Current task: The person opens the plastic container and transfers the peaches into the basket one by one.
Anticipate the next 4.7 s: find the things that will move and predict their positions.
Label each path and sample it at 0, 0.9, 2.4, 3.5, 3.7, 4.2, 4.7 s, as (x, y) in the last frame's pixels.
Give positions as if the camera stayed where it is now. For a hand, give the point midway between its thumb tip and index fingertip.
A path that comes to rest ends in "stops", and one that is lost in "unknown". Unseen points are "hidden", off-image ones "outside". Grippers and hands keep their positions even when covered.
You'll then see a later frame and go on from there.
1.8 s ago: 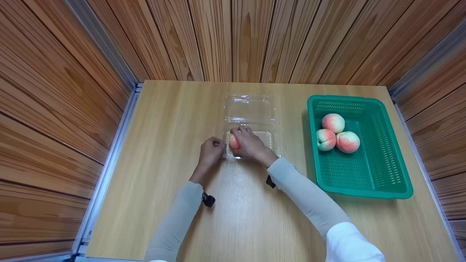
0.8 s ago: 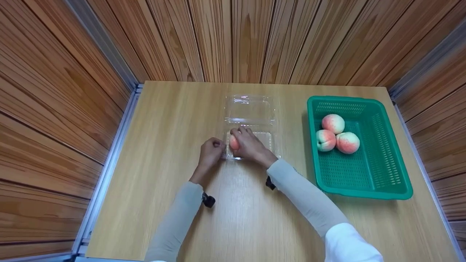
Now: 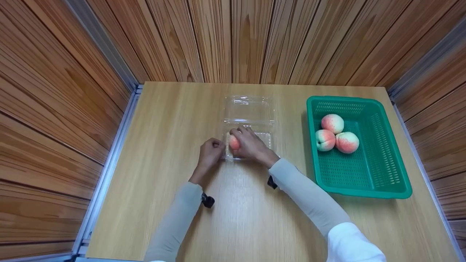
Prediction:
pink and cream peach: (239, 141) (239, 137) (246, 133) (255, 130) (256, 130) (264, 128) (271, 128)
right hand: (236, 143) (236, 139) (241, 134) (251, 131) (252, 131) (260, 129) (267, 128)

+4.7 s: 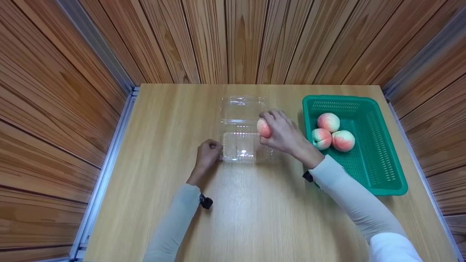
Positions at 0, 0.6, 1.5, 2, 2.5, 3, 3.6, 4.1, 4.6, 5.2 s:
pink and cream peach: (267, 127) (274, 126) (285, 124) (291, 124) (296, 122) (301, 122) (306, 121) (312, 119) (317, 117) (325, 115)
right hand: (263, 128) (270, 127) (280, 125) (288, 124) (293, 123) (298, 122) (303, 122) (309, 119) (314, 117) (322, 115)

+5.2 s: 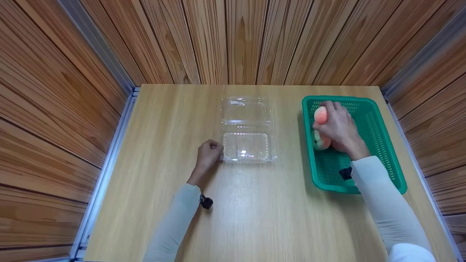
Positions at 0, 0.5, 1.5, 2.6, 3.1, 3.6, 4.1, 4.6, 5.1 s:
pink and cream peach: (324, 115) (329, 113) (341, 112) (349, 114) (352, 118) (352, 119) (352, 121) (350, 124) (349, 125)
right hand: (322, 115) (327, 113) (338, 112) (346, 111) (351, 113) (352, 116) (353, 118) (351, 119) (350, 120)

